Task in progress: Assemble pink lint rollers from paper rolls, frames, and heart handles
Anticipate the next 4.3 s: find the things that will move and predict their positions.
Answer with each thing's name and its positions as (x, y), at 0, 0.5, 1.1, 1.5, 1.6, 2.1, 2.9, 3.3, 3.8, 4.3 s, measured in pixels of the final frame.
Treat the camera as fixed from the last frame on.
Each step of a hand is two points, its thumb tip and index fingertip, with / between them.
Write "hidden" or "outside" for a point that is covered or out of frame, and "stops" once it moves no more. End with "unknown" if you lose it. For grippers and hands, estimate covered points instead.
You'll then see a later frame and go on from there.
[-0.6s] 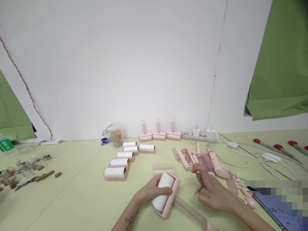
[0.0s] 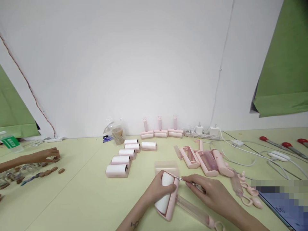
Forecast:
white paper roll: (165, 194) (169, 196) (167, 193) (165, 191) (166, 192) (169, 182) (159, 172) (153, 167) (144, 162) (139, 160)
pink roller frame: (173, 198) (177, 201) (176, 200) (173, 197) (174, 199) (172, 199) (177, 210) stops
clear handle tube: (193, 210) (187, 205) (183, 200) hidden hidden hidden (198, 212) (198, 212) hidden hidden
pink heart handle top: (217, 225) hidden hidden hidden hidden hidden (224, 221) (224, 221) hidden hidden
slim metal tool: (185, 182) (177, 178) (174, 174) (169, 172) (170, 173) (168, 169) (165, 163) (168, 155) (161, 211) (146, 200)
left hand: (174, 186)/(172, 177) (178, 185)/(173, 179) (177, 183)/(170, 178) (174, 178)/(166, 175) (175, 179)/(168, 176) (176, 177)/(168, 176) (160, 174)/(162, 166) (156, 170)/(155, 163) (147, 163)/(144, 158) (142, 160)/(138, 154)
right hand: (190, 182)/(183, 182) (193, 190)/(179, 178) (192, 191)/(178, 180) (186, 189)/(175, 178) (188, 191)/(176, 179) (188, 191)/(178, 183) (166, 172)/(163, 168) (170, 162)/(168, 161) (165, 217)/(164, 215) (153, 208)/(148, 201)

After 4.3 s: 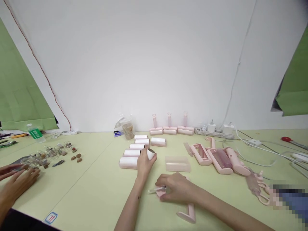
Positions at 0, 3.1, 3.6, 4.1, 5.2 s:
white paper roll: (150, 154) (159, 144) stops
pink roller frame: (191, 207) (142, 172) (197, 160) stops
clear handle tube: hidden hidden (201, 180) (180, 178) hidden
slim metal tool: (158, 190) hidden (208, 192) (193, 170) hidden
left hand: (153, 154)/(149, 148) (171, 173)/(169, 174) (192, 152)/(197, 165) (186, 183)/(186, 181) unknown

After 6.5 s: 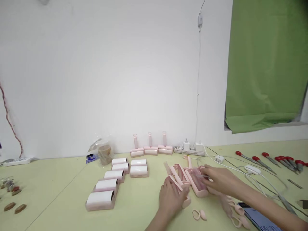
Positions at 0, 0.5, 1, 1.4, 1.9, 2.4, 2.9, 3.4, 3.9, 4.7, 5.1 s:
slim metal tool: (204, 176) hidden hidden hidden hidden hidden (179, 212) (165, 210) (163, 213) (161, 171) (160, 174)
white paper roll: (165, 151) (165, 151) (166, 148) (166, 224) (158, 201) (152, 228) outside outside (152, 230) (153, 182) (143, 180)
pink roller frame: (165, 148) (165, 148) (166, 145) (166, 212) (158, 192) (160, 227) outside outside outside outside outside
clear handle with pink heart: (165, 139) (165, 139) (165, 136) (162, 191) (169, 182) outside outside outside outside outside outside
clear roller cover: hidden hidden hidden (165, 230) (159, 208) (160, 200) stops
left hand: (185, 190)/(174, 182) (197, 209)/(180, 184) (185, 202)/(172, 179) (161, 222)/(152, 193) (158, 211)/(150, 191) (160, 210)/(161, 203) (159, 213)/(159, 203) (163, 216)/(162, 208) (158, 210)/(155, 205) (157, 189)/(156, 180) (149, 185)/(147, 178)
right hand: (202, 176)/(209, 183) (169, 151)/(169, 148) (168, 149)/(171, 147) (177, 230)/(177, 210) (164, 189)/(167, 191) (185, 216)/(173, 209) (184, 216)/(172, 206) (181, 224)/(171, 217) (180, 230)/(166, 216) (157, 180)/(157, 179) (159, 182)/(160, 179)

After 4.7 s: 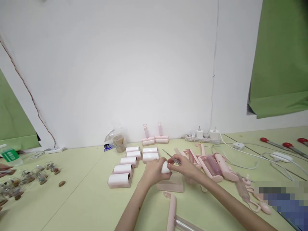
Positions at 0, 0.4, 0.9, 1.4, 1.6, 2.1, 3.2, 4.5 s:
slim metal tool: (171, 157) (170, 161) (177, 151) (186, 152) (195, 138) (184, 151) (183, 151) (196, 189)
white paper roll: (164, 167) (154, 165) (170, 155) (169, 150) (177, 177) (169, 162) (165, 174) (146, 163)
pink roller frame: (172, 212) (172, 212) (172, 212) (172, 212) (172, 212) (172, 212) (172, 212) (194, 189)
clear handle with pink heart: (189, 226) (189, 226) (189, 226) (189, 226) (189, 226) (189, 226) (189, 226) (218, 219)
clear roller cover: (171, 185) (171, 185) (171, 185) (171, 185) (171, 185) (171, 185) (162, 181) (147, 168)
left hand: (168, 174)/(167, 166) (160, 169)/(158, 164) (175, 155)/(172, 148) (171, 154)/(166, 143) (182, 183)/(182, 170) (173, 170)/(172, 165) (166, 185)/(168, 168) (190, 193)/(189, 184)
right hand: (168, 166)/(168, 164) (170, 168)/(171, 165) (172, 153)/(170, 144) (183, 144)/(179, 148) (194, 136)/(190, 139) (180, 157)/(181, 159) (180, 154)/(180, 158) (186, 194)/(188, 191)

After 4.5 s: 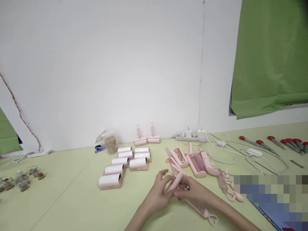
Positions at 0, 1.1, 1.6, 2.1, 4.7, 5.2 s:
pink roller frame: (176, 182) hidden (143, 178) (176, 153) (182, 158) (183, 157)

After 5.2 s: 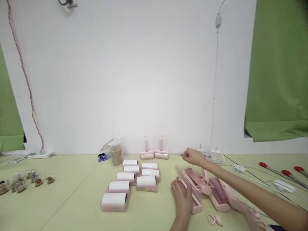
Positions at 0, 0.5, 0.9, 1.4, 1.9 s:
pink lint roller: (161, 153) (161, 153) (178, 164) (190, 228) outside
left hand: (187, 186)/(181, 180) (196, 197)/(184, 180) (173, 193)/(164, 185) outside/(173, 207) (162, 197)/(174, 203)
right hand: (185, 159)/(186, 157) (164, 157)/(165, 154) (181, 176)/(179, 164) (186, 219)/(186, 210) outside/(190, 228)

